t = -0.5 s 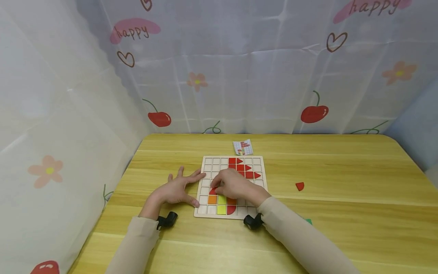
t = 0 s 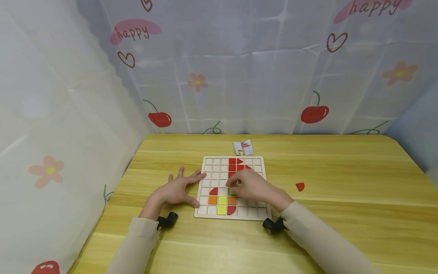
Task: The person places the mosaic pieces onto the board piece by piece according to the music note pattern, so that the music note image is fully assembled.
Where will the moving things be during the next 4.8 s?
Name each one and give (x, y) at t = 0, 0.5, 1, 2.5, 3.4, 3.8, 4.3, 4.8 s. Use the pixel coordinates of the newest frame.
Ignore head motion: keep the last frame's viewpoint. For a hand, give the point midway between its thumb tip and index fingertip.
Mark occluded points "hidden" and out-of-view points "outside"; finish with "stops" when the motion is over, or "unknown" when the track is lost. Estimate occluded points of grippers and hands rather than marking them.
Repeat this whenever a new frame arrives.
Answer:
red quarter-circle mosaic piece: (300, 186) hidden hidden (298, 184) (280, 177) (256, 176) (234, 182) (223, 188)
right hand: (231, 189) (262, 186) (287, 184) (295, 185) (278, 179) (256, 179) (233, 185) (221, 190)

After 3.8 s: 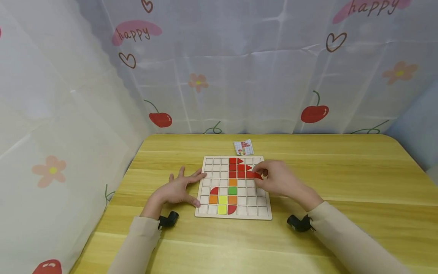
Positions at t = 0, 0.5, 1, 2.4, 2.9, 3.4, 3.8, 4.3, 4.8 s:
red quarter-circle mosaic piece: (257, 176) (234, 182) (224, 188) stops
green quarter-circle mosaic piece: (308, 224) (308, 224) (308, 224) (308, 224) (308, 224) (308, 224) (307, 223) (304, 218) (303, 215)
right hand: (256, 178) (233, 184) (221, 190) (240, 191) (266, 199) (288, 206) (301, 222) (303, 219) (300, 216)

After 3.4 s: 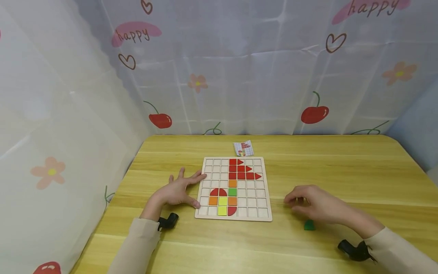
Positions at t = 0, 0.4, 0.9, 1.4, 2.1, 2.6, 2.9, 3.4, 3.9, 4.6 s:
green quarter-circle mosaic piece: (309, 225) (307, 224) (305, 219) (303, 216) (300, 215) (281, 203) (268, 199) (248, 197) (226, 202) (212, 208)
right hand: (289, 207) (301, 224) (304, 220) (301, 217) (297, 216) (280, 204) (268, 200) (248, 199) (227, 205) (213, 210)

